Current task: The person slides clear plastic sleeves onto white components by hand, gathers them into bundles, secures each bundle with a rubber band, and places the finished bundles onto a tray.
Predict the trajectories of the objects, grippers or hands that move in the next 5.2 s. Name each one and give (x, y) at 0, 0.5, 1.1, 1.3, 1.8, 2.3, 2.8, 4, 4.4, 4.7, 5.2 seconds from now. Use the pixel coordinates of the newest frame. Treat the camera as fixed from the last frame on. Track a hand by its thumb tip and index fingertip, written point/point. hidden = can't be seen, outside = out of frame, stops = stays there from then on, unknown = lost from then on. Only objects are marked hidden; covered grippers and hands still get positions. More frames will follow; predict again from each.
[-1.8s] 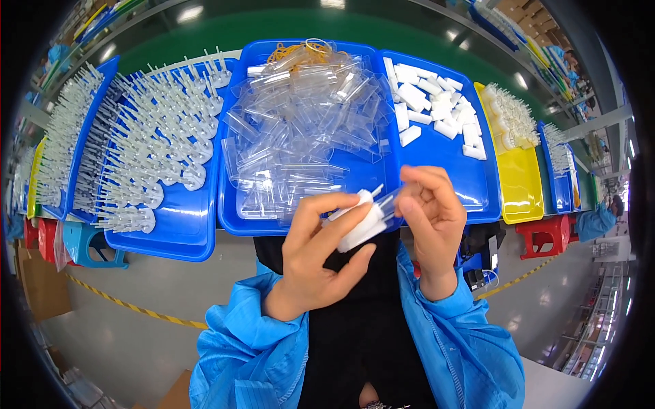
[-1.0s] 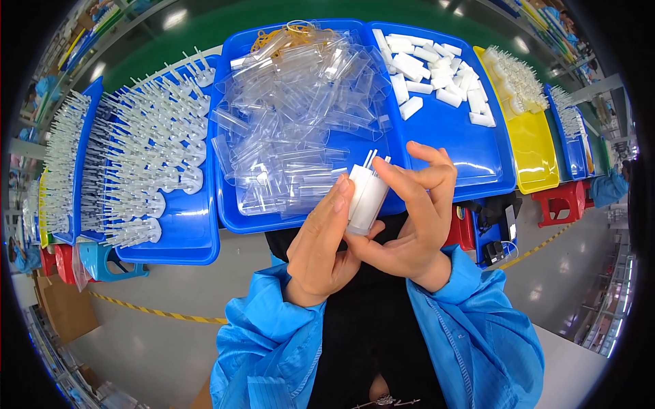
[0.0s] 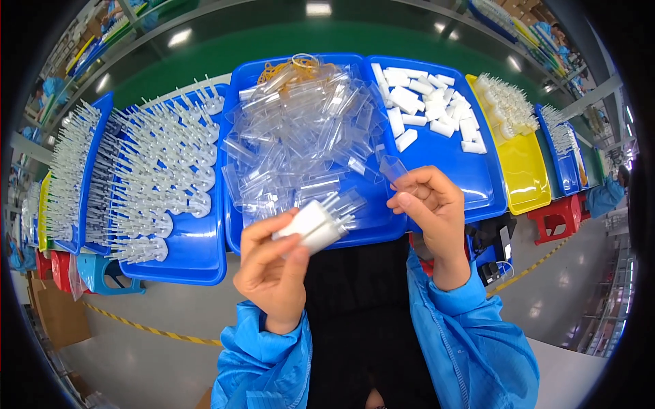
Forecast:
white pronged bundle with clear sleeves: (313, 226) (386, 263) (360, 229) (357, 222) (342, 224) (346, 229) (347, 229) (372, 219) (321, 218) (263, 222) (298, 218)
clear plastic sleeve: (393, 170) (409, 200) (416, 246) (409, 261) (436, 212) (415, 216) (402, 223) (388, 205) hidden hidden hidden
clear plastic sleeve: hidden hidden hidden hidden hidden hidden hidden hidden hidden (340, 213) (391, 182)
left hand: (306, 247)/(297, 237) (382, 272)/(375, 216) (365, 247)/(357, 223) (363, 245)/(360, 232) (361, 247)/(347, 219) (365, 246)/(358, 224) (363, 243)/(356, 222) (374, 238)/(367, 215) (336, 237)/(304, 218) (254, 246)/(241, 220) (292, 242)/(279, 229)
right hand: (394, 203)/(397, 184) (421, 202)/(396, 178) (423, 264)/(400, 233) (421, 267)/(397, 239) (431, 232)/(424, 195) (441, 213)/(433, 190) (420, 225)/(411, 205) (360, 247)/(399, 173) (344, 246)/(365, 175) (361, 214)/(357, 194) (391, 198)/(388, 172)

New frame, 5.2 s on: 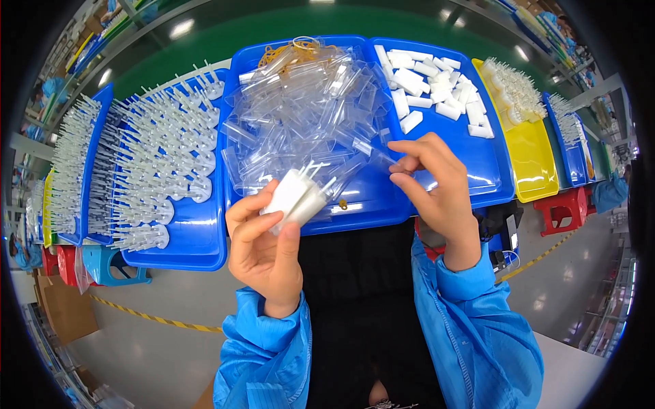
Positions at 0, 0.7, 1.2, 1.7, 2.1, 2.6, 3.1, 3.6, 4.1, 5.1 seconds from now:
white pronged bundle with clear sleeves: (297, 199) (356, 218) (355, 219) (361, 214) (365, 207) (375, 205) (371, 210) (379, 198) (384, 207) (328, 223)
clear plastic sleeve: (394, 164) (423, 258) (409, 252) (423, 213) (421, 204) (427, 202) (420, 204) (415, 178) (388, 211) hidden
left hand: (292, 225)/(277, 211) (361, 236)/(353, 216) (359, 228)/(351, 206) (379, 228)/(372, 209) (380, 221)/(377, 198) (389, 220)/(391, 199) (383, 225)/(389, 207) (382, 218)/(388, 186) (388, 232)/(355, 198) (308, 237)/(318, 196)
right hand: (395, 181)/(391, 153) (441, 255)/(424, 238) (422, 249)/(410, 237) (436, 218)/(434, 194) (428, 211)/(428, 190) (433, 207)/(433, 188) (426, 210)/(428, 188) (397, 206)/(425, 148) (367, 230)/(406, 176) (339, 21)/(337, 18)

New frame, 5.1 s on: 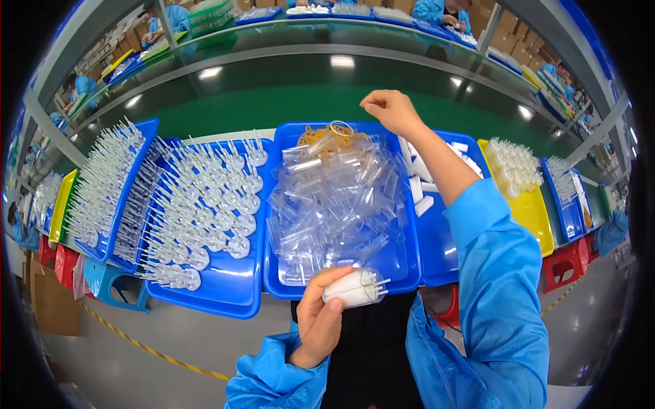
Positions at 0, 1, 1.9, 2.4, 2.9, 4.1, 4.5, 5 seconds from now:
white pronged bundle with clear sleeves: (353, 289) (341, 275) (366, 299) (399, 297) (526, 204) hidden hidden hidden
pale rubber band: (341, 129) (386, 257) (374, 297) (376, 294) hidden hidden hidden hidden
white wedge piece: hidden hidden hidden hidden hidden (482, 209) (488, 222) (481, 232)
left hand: (337, 299)/(346, 267) (330, 281)/(333, 253) (370, 314)/(364, 294) (361, 285)/(395, 265) (389, 296)/(394, 280) (271, 270)/(271, 249) (247, 269)/(239, 260) (224, 255)/(218, 249)
right hand: (365, 108)/(364, 104) (385, 293)/(359, 233) (369, 317)/(368, 267) (381, 320)/(392, 275) (524, 199)/(529, 195) (488, 213)/(486, 204) (490, 225)/(490, 213) (492, 228)/(493, 226)

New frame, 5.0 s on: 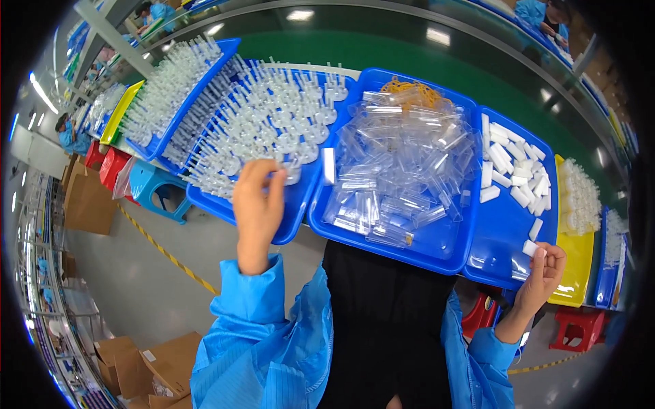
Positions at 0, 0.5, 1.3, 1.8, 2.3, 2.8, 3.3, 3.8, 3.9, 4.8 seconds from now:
white pronged plastic base: (283, 172) (428, 238) (437, 250) (432, 260) (438, 248) (438, 246) (442, 247) (444, 259) stops
white wedge piece: (532, 248) (489, 259) (450, 260) (444, 265) (442, 257) (446, 262) (448, 267) (452, 274) (444, 274) (440, 275)
white wedge piece: (535, 229) (535, 229) (535, 229) (535, 229) (535, 229) (535, 229) (535, 229) (535, 229) (535, 229) (510, 262)
white wedge piece: (489, 193) (489, 193) (489, 193) (489, 193) (486, 214) (509, 251) (455, 251) (452, 264) stops
left hand: (283, 172)/(278, 164) (410, 246)/(424, 234) (427, 267)/(442, 234) (428, 283)/(428, 255) (430, 267)/(434, 245) (427, 249)/(432, 238) (430, 253)/(435, 244) (427, 268)/(445, 246) (424, 269)/(438, 251) (433, 260)/(438, 250)
right hand: (543, 249)/(545, 248) (500, 252)/(508, 254) (450, 265)/(460, 249) (443, 271)/(450, 250) (489, 221)/(490, 212) (519, 250)/(520, 237) (465, 261)/(473, 252) (465, 275)/(464, 259) (507, 257)/(509, 243) (519, 264)/(523, 248)

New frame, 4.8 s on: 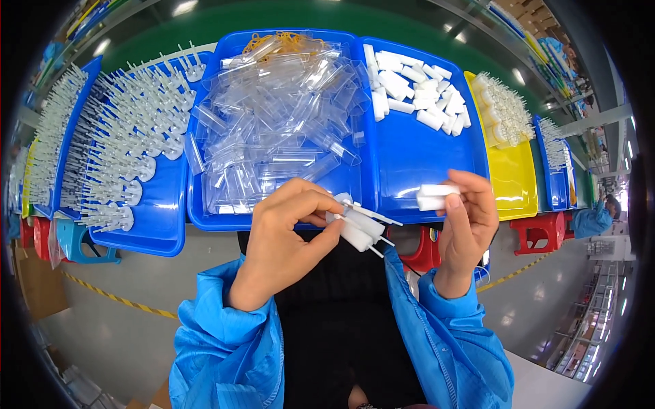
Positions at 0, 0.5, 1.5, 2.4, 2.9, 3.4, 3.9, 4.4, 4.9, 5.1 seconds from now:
white pronged plastic base: (353, 218) (352, 208) (364, 201) (362, 211) (355, 200) (361, 184) (358, 191) (361, 193) (364, 197) (365, 197)
white wedge piece: (354, 236) (363, 222) hidden hidden hidden hidden hidden hidden hidden hidden
white wedge piece: (438, 196) (400, 209) (374, 210) hidden hidden hidden hidden hidden hidden hidden
white wedge piece: hidden (428, 121) (428, 121) (433, 124) (438, 132) (442, 181) (400, 201) (378, 195) (384, 195) (384, 197)
left hand: (340, 221)/(341, 208) (338, 210)/(343, 196) (350, 219)/(360, 187) (350, 208)/(349, 200) (345, 212)/(345, 200) (342, 197)/(338, 190) (346, 206)/(350, 193) (350, 207)/(354, 191) (353, 209)/(359, 191) (355, 209)/(361, 194)
right hand: (450, 197)/(450, 177) (412, 210)/(432, 205) (388, 236)/(388, 209) (440, 136)/(438, 119) (438, 136)/(443, 133) (449, 176)/(452, 158) (411, 203)/(413, 197) (398, 200)/(411, 188) (401, 196)/(412, 180) (406, 200)/(424, 188)

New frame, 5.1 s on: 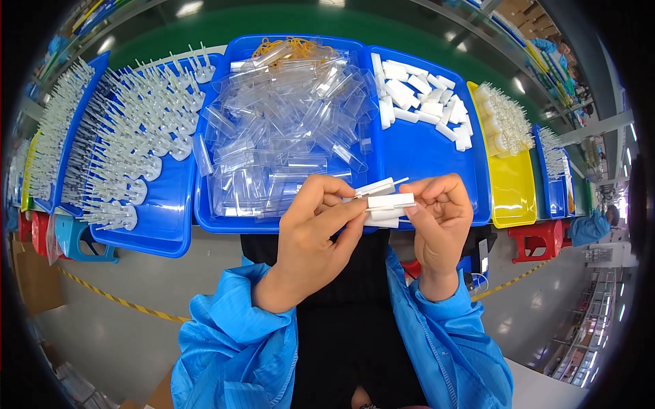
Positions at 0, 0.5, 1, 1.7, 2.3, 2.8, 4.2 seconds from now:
white pronged plastic base: (372, 202) (375, 203) (372, 207) (370, 201) (370, 199) (372, 200) (300, 251)
white wedge piece: (391, 202) (379, 213) hidden hidden hidden hidden hidden
white wedge piece: (445, 132) (445, 132) (443, 142) (428, 184) (383, 199) (374, 203) hidden
left hand: (361, 214)/(368, 199) (356, 225)/(373, 193) (359, 213)/(362, 204) (360, 208)/(359, 200) (354, 206)/(358, 198) (360, 219)/(367, 176) (287, 280)/(295, 211)
right hand: (411, 205)/(428, 194) (387, 225)/(402, 199) (445, 148)/(445, 130) (432, 190)/(430, 177) (399, 211)/(408, 200) (367, 225)/(391, 183) (487, 254)/(501, 228)

